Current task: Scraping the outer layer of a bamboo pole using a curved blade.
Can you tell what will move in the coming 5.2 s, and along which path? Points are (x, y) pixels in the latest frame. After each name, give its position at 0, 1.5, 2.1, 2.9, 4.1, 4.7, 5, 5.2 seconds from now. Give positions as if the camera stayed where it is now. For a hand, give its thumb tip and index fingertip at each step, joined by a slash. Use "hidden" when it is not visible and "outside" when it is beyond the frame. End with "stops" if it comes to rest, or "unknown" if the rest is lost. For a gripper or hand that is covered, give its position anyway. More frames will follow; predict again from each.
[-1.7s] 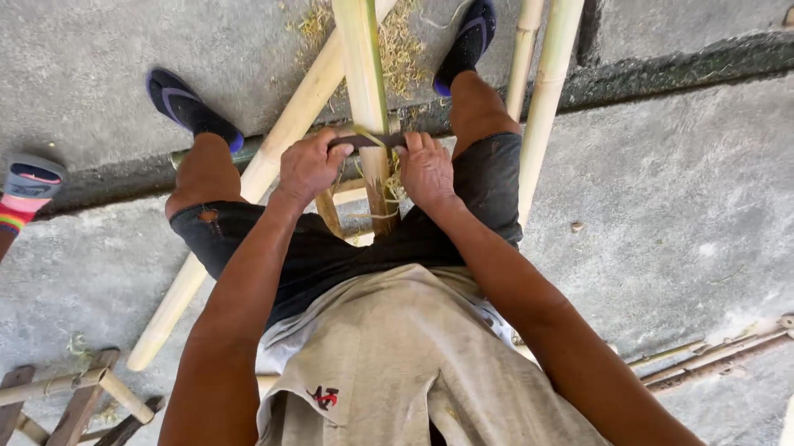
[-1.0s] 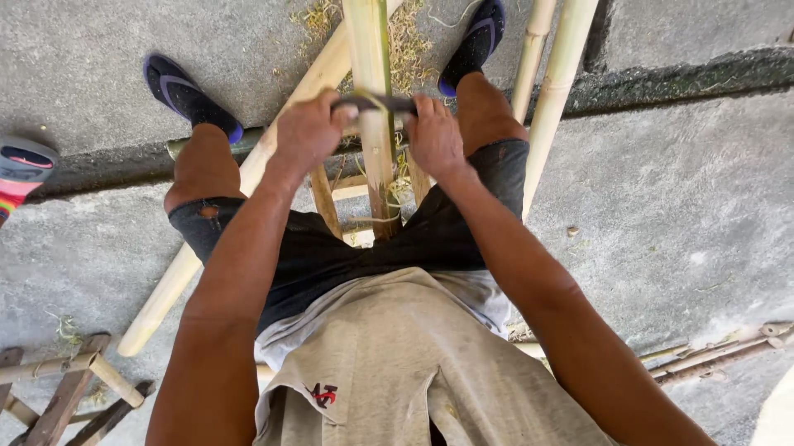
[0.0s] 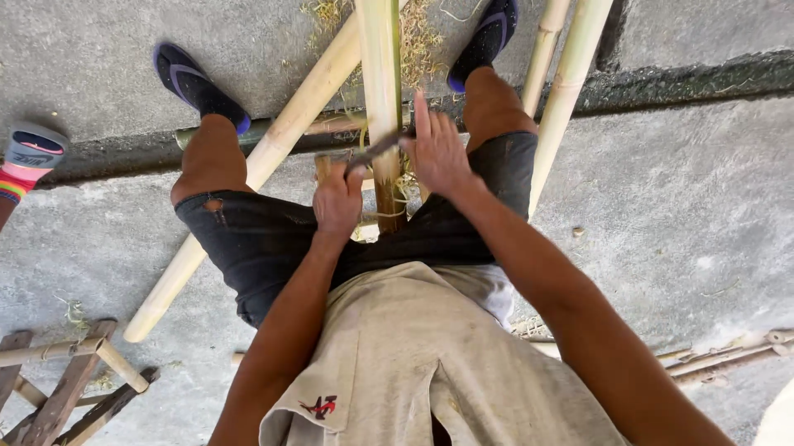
curved dark metal blade: (377, 147) (368, 115) (365, 3) (379, 161) (368, 157) (315, 166) (313, 168) (314, 157)
left hand: (358, 155)/(351, 163) (347, 128)/(335, 133) (340, 33)/(327, 44) (363, 176)/(349, 181) (343, 192)/(335, 194) (311, 195)/(317, 204) (312, 198)/(319, 203) (315, 190)/(319, 197)
right hand: (396, 121)/(421, 73) (396, 107)/(423, 60) (391, 8)/outside (409, 148)/(424, 117) (413, 149)/(439, 120) (399, 195)/(412, 196) (405, 203)/(407, 201) (428, 156)/(430, 144)

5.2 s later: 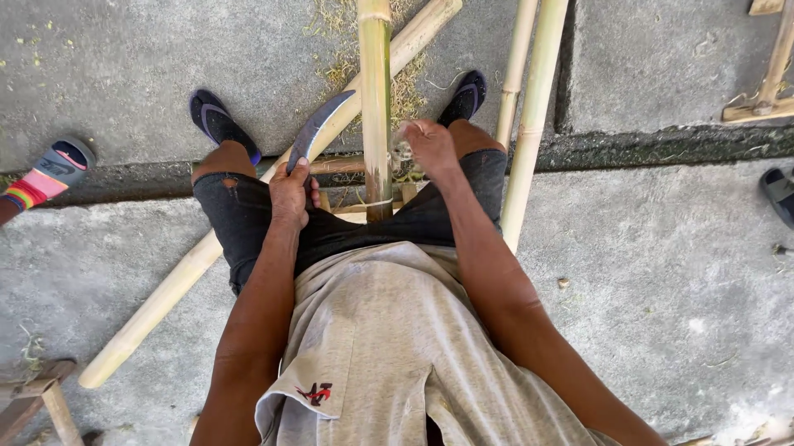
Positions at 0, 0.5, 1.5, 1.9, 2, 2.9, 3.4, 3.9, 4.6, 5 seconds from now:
curved dark metal blade: (309, 130) (379, 102) (369, 42) (374, 56) (372, 38) (374, 67) (372, 61) (382, 63) (384, 63) (379, 34)
thick bamboo pole with green strip: (376, 84) (376, 84) (373, 60) (376, 49) (377, 54) (377, 47) (378, 38) stops
left hand: (306, 158)/(309, 168) (367, 143)/(372, 142) (342, 46)/(331, 40) (348, 34)/(342, 38) (347, 34)/(339, 34) (340, 29)/(333, 24) (336, 47)/(335, 38) (350, 39)/(342, 31) (352, 38)/(346, 35) (341, 31)/(336, 31)
right hand: (400, 134)/(402, 131) (369, 105)/(366, 115) (363, 118)/(393, 104) stops

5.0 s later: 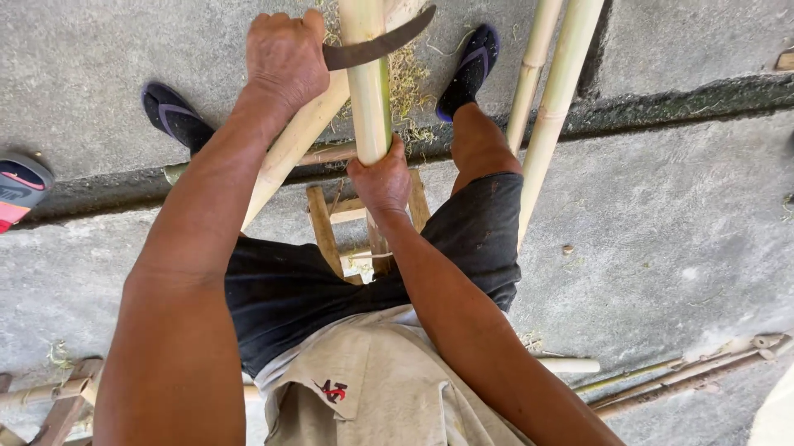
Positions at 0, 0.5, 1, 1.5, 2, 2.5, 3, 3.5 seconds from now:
curved dark metal blade: (363, 52) (364, 85) (355, 98) (361, 107) (360, 91) (364, 87) (363, 91) (356, 31)
thick bamboo pole with green strip: (368, 89) (375, 115) stops
left hand: (313, 54)/(307, 57) (326, 91)/(328, 88) (309, 86)/(301, 74) (338, 92)/(323, 93) (335, 71)/(326, 74) (333, 59)/(326, 63) (340, 59)/(330, 65) (336, 20)/(319, 18)
right hand: (356, 159)/(393, 133) (410, 65)/(412, 74) (412, 80)/(412, 87) (415, 90)/(414, 97) (417, 71)/(413, 81) (418, 65)/(412, 72) (419, 66)/(412, 74) (417, 18)/(411, 30)

